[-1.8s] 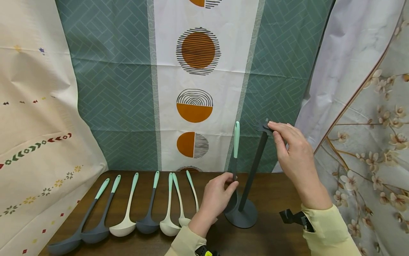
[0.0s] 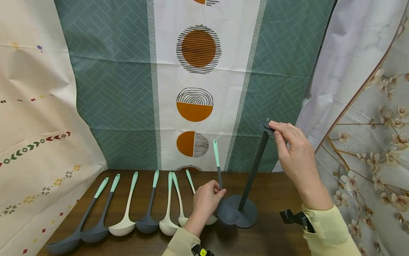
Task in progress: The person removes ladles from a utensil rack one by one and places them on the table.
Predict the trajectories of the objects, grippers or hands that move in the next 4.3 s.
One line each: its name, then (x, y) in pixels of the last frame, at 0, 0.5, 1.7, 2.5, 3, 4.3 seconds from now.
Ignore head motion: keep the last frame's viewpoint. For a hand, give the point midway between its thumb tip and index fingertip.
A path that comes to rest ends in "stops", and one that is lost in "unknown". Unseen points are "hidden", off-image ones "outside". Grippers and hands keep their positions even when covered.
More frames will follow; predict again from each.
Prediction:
dark gray ladle with mint green handle: (220, 182) (218, 184) (214, 195) (214, 199) stops
left hand: (221, 192) (218, 193) (214, 203) (214, 205) (213, 197) (194, 200)

